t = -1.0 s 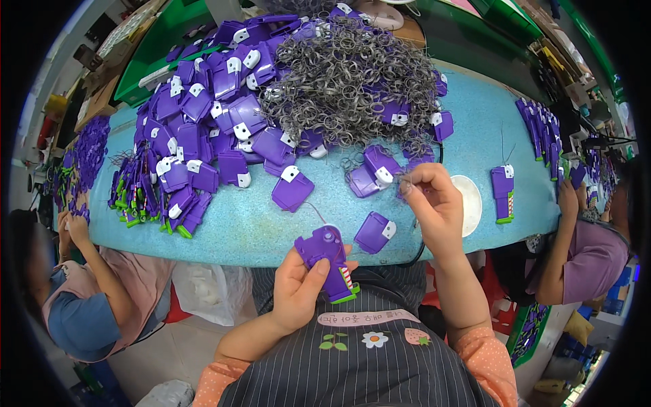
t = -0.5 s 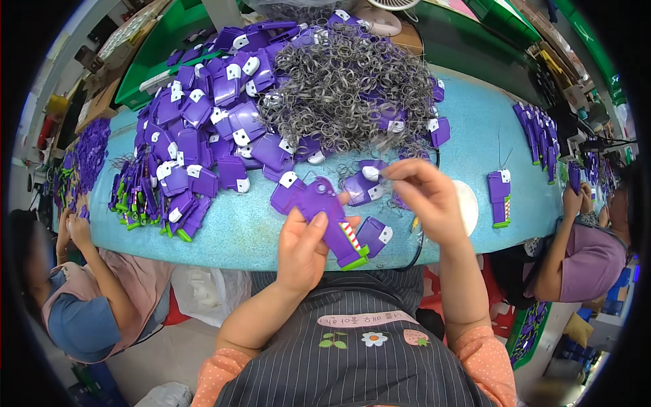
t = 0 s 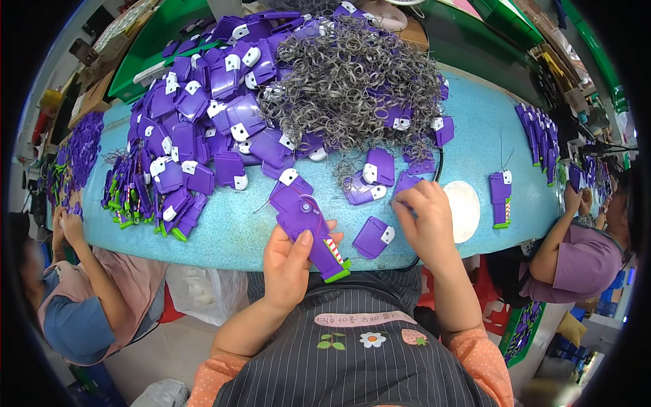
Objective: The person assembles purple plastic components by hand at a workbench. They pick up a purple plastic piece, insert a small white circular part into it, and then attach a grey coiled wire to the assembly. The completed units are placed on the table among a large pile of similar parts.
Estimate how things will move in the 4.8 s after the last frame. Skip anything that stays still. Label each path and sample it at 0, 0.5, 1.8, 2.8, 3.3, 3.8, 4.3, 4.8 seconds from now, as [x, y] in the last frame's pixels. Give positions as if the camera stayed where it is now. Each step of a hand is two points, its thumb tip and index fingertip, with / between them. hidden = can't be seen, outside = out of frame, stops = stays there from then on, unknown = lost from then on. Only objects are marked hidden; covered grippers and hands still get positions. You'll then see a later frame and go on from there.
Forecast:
purple toy body with green base: [310, 230] [348, 259] [361, 277] [391, 291] [335, 292] [329, 288] [338, 303] [334, 305]
grey coiled wire spring: [395, 200] [372, 240] [470, 232] [410, 283] [341, 264] [338, 260] [355, 269] hidden
purple cover with white tip: [373, 237] [373, 237] [373, 237] [373, 237] [369, 239] [356, 317] [365, 286] [342, 285]
left hand: [307, 233]/[312, 215] [336, 250]/[349, 231] [347, 281]/[358, 258] [375, 307]/[385, 288] [333, 290]/[342, 267] [334, 297]/[337, 264] [346, 308]/[350, 272] [351, 309]/[354, 277]
right hand: [402, 203]/[406, 199] [369, 252]/[377, 244] [464, 238]/[478, 241] [400, 300]/[414, 273] [372, 252]/[388, 226] [367, 322]/[378, 310] [375, 285]/[373, 270] [358, 281]/[347, 264]

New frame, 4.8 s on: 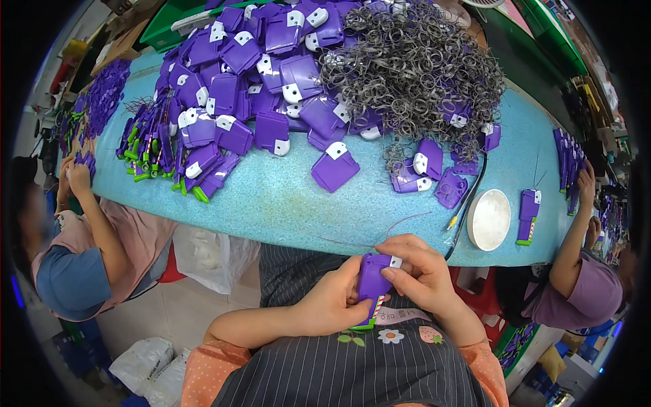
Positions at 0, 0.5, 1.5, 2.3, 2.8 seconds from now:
purple toy body with green base: [368, 295] [384, 300] [391, 275] [545, 222] [544, 224]
purple cover with white tip: [377, 275] [391, 278] [383, 261] [551, 206] [547, 208]
purple cover with white tip: [335, 168] [335, 168] [335, 168] [339, 181] [395, 259]
left hand: [376, 300]/[383, 267] [378, 290]/[383, 268] [370, 263]/[373, 248] [324, 193]/[322, 165] [382, 276]/[385, 238]
right hand: [388, 271]/[381, 252] [399, 273]/[401, 248] [388, 290]/[390, 282] [542, 218]/[544, 215] [392, 283]/[422, 225]

